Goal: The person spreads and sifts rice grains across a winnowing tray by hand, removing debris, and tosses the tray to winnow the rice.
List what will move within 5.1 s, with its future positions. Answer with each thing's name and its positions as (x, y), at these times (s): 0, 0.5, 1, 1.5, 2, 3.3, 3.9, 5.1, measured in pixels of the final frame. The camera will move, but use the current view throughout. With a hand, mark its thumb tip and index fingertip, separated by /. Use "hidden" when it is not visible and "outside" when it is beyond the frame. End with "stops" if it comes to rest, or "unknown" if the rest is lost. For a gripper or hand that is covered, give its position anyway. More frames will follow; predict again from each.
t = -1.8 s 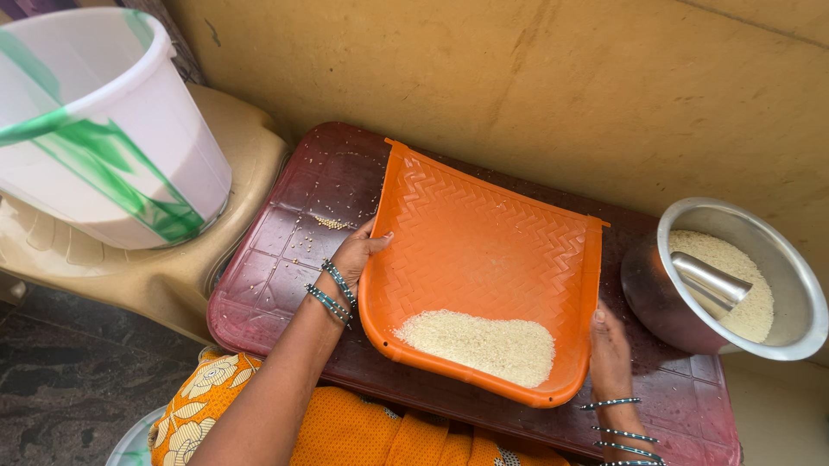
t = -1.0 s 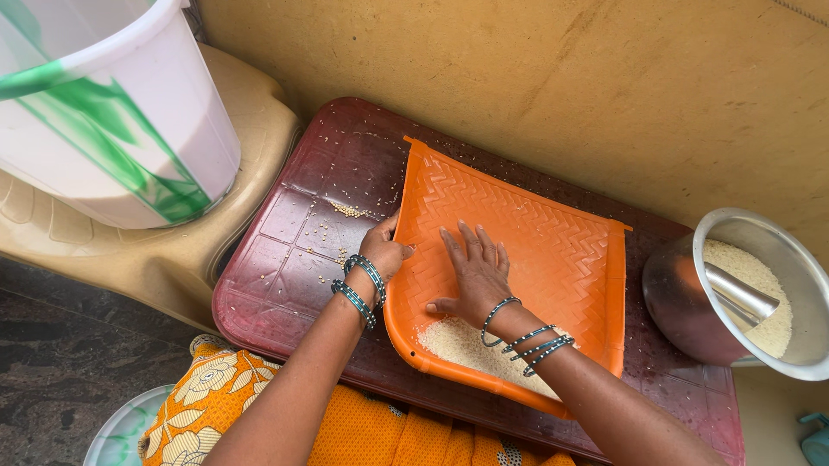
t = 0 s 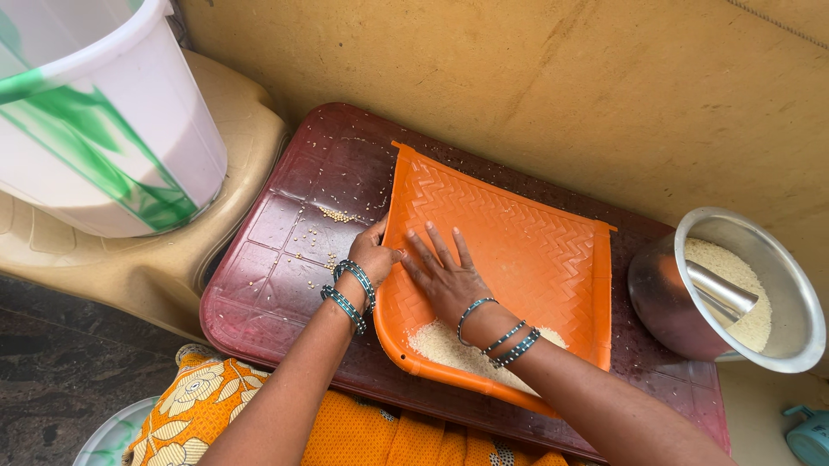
right hand: (439, 295)/(401, 261) (563, 263)/(526, 212) (516, 284)/(503, 249) (607, 273)/(570, 237) (570, 266)/(557, 245) (455, 252)/(487, 227) (501, 235)/(486, 211) (535, 249)/(496, 206)

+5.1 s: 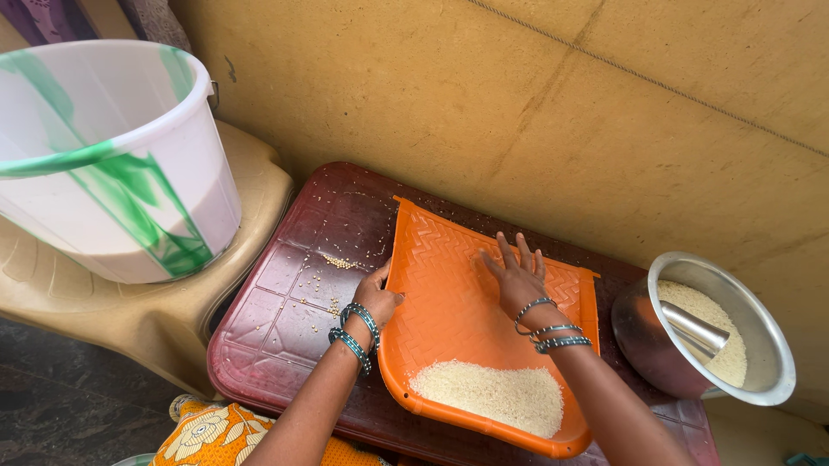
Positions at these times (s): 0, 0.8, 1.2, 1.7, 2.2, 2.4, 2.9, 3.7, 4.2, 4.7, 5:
left hand: (406, 296)/(401, 258) (406, 298)/(403, 262) (406, 297)/(403, 259) (406, 295)/(402, 259) (405, 297)/(401, 260) (403, 296)/(400, 259) (406, 301)/(406, 261) (397, 299)/(397, 260) (396, 294)/(399, 263) (388, 313)/(387, 269) (377, 308)/(379, 274)
right hand: (521, 293)/(485, 253) (544, 231)/(550, 233) (538, 266)/(503, 260) (545, 266)/(526, 254) (571, 328)/(575, 302) (575, 392)/(556, 385) (547, 350)/(532, 328) (590, 348)/(591, 326) (583, 374)/(589, 366) (580, 397)/(569, 374) (590, 394)/(558, 377)

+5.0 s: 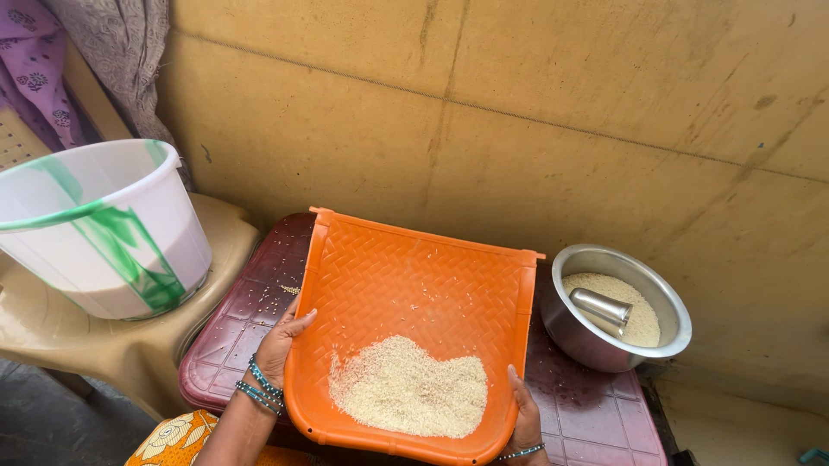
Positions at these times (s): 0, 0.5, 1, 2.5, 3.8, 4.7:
orange plastic winnowing tray: (413, 337) (419, 332) (402, 337) (402, 389) (402, 348) (397, 361)
left hand: (311, 316)/(317, 290) (334, 283)/(338, 255) (294, 317)/(324, 317) (296, 336)/(326, 338) (317, 294)/(325, 297) (313, 317)/(321, 322)
right hand: (513, 373)/(488, 364) (520, 368)/(490, 352) (517, 357)/(481, 345) (531, 402)/(494, 379) (511, 350)/(484, 347) (517, 364)/(497, 368)

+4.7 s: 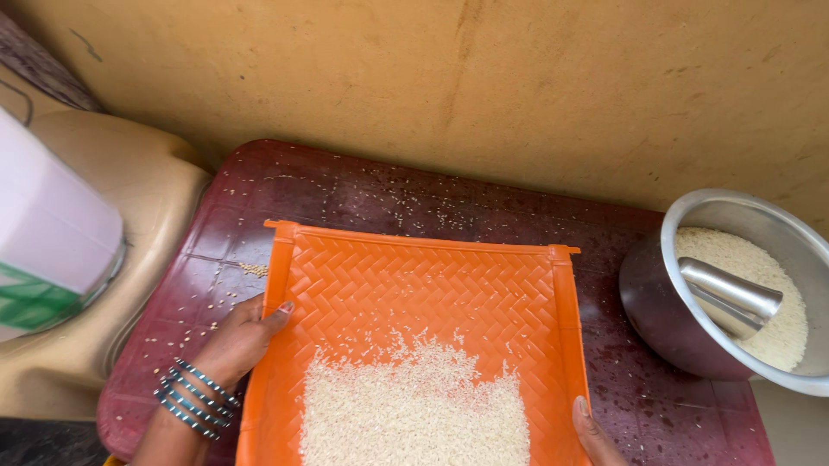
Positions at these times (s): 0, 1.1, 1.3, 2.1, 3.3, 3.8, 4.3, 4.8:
orange plastic winnowing tray: (417, 365) (432, 382) (434, 379) (432, 377) (431, 381) (430, 377) (426, 378) (434, 372)
left hand: (290, 308)/(305, 309) (329, 337)/(342, 323) (321, 347)/(345, 333) (328, 336)/(339, 333) (340, 323)/(341, 323) (332, 320)/(340, 318) stops
right hand: (595, 367)/(558, 362) (628, 366)/(631, 337) (591, 366)/(581, 331) (539, 337)/(527, 313) (499, 337)/(483, 311) (536, 425)/(512, 406) (482, 365)/(456, 341) outside

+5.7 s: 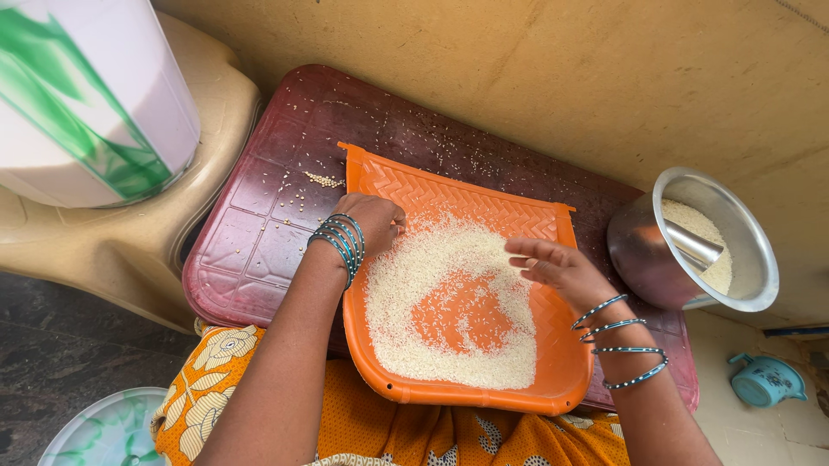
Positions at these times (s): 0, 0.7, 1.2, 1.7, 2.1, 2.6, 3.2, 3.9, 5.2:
orange plastic winnowing tray: (462, 285) (466, 284) (459, 289) (448, 280) (461, 284) (469, 281) (469, 281) (469, 281) (472, 299)
left hand: (396, 231)/(400, 229) (387, 227)/(405, 221) (389, 228)/(403, 222) (527, 387)/(518, 377) (438, 256)/(425, 235) (429, 329)/(432, 325) (439, 366)/(446, 368) (413, 356)/(397, 365) (424, 313)/(440, 284)
right hand: (531, 264)/(514, 244) (454, 247)/(438, 229) (554, 270)/(543, 249) (582, 261)/(572, 243) (566, 267)/(552, 251) (480, 351)/(458, 345) (488, 360)/(475, 370) (507, 352)/(500, 368) (560, 255)/(546, 236)

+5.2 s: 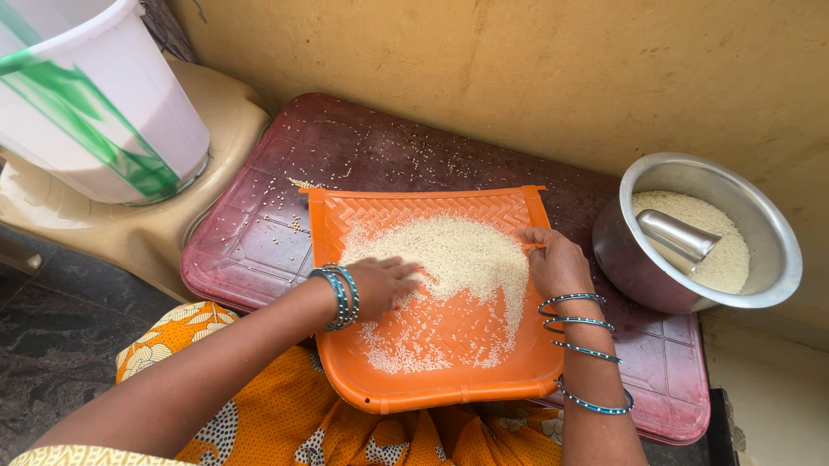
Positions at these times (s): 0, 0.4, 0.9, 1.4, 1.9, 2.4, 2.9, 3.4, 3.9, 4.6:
orange plastic winnowing tray: (434, 295) (433, 294) (433, 296) (434, 291) (434, 287) (440, 311) (442, 307) (444, 271) (439, 281) (439, 278)
left hand: (395, 310)/(418, 284) (404, 255)/(412, 231) (469, 256)/(470, 254) (358, 228)/(361, 208) (353, 247)/(367, 230) (354, 222)/(383, 215) (362, 219)/(351, 206) (342, 189)/(326, 165) (362, 220)/(355, 174) (345, 220)/(360, 176)
right hand: (536, 252)/(523, 234) (542, 247)/(532, 228) (554, 250)/(546, 229) (542, 248)/(536, 230) (538, 246)/(533, 228) (537, 262)/(532, 248) (519, 265)/(507, 237) (526, 273)/(523, 247) (419, 281)/(456, 227) (524, 305)/(517, 293)

